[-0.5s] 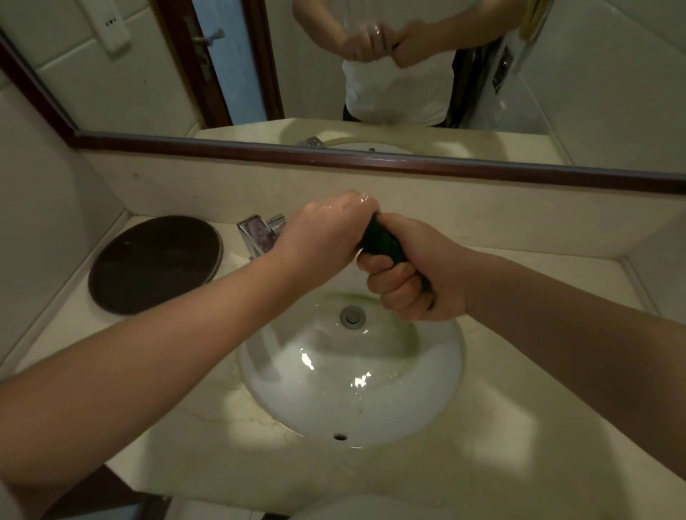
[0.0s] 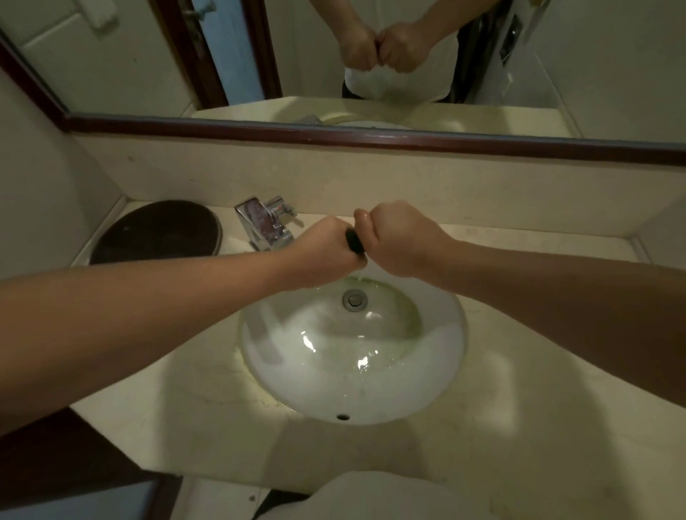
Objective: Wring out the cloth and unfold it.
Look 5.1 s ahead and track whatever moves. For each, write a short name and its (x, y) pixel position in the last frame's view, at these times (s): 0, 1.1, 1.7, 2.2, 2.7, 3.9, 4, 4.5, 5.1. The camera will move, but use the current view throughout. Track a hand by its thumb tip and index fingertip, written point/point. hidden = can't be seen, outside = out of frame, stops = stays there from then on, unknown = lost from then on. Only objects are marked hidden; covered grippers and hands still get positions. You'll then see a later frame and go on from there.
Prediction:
dark green cloth: (355, 241) (323, 290) (298, 299) (286, 321) (293, 326) (307, 351) (312, 356) (317, 376) (280, 373)
left hand: (358, 255)/(347, 261) (314, 306)/(313, 284) (273, 250)/(283, 240) (296, 279)/(293, 274) (263, 267)/(269, 259) (282, 288)/(306, 281) (288, 296)/(311, 288) (296, 303)/(318, 306) (230, 311)/(249, 330)
right hand: (356, 203)/(374, 240) (346, 276)/(332, 288) (348, 270)/(348, 290) (324, 271)/(322, 276) (326, 270)/(321, 265) (295, 274)/(302, 274) (297, 281)/(304, 279) (292, 300)/(306, 302) (328, 343)/(349, 356)

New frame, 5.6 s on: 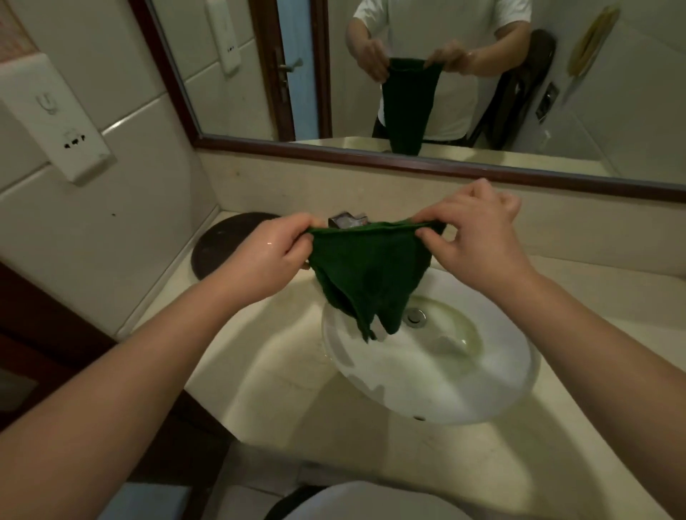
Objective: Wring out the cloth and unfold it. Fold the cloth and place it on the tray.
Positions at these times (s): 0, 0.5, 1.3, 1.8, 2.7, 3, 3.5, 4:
dark green cloth: (371, 270) (299, 257) (272, 251) (287, 346) (292, 330) (276, 356) (290, 357) (271, 317)
left hand: (314, 235)/(333, 240) (271, 190)/(294, 195) (192, 238)/(212, 236) (245, 318)/(256, 322) (258, 356)/(268, 357) (242, 353)/(255, 351) (275, 349)/(276, 330) (255, 318)/(246, 311)
right hand: (417, 227)/(409, 216) (364, 246)/(363, 242) (318, 255)/(311, 247) (328, 335)/(326, 344) (313, 370)/(313, 367) (304, 354)/(301, 355) (301, 354)/(324, 342) (291, 304)/(303, 300)

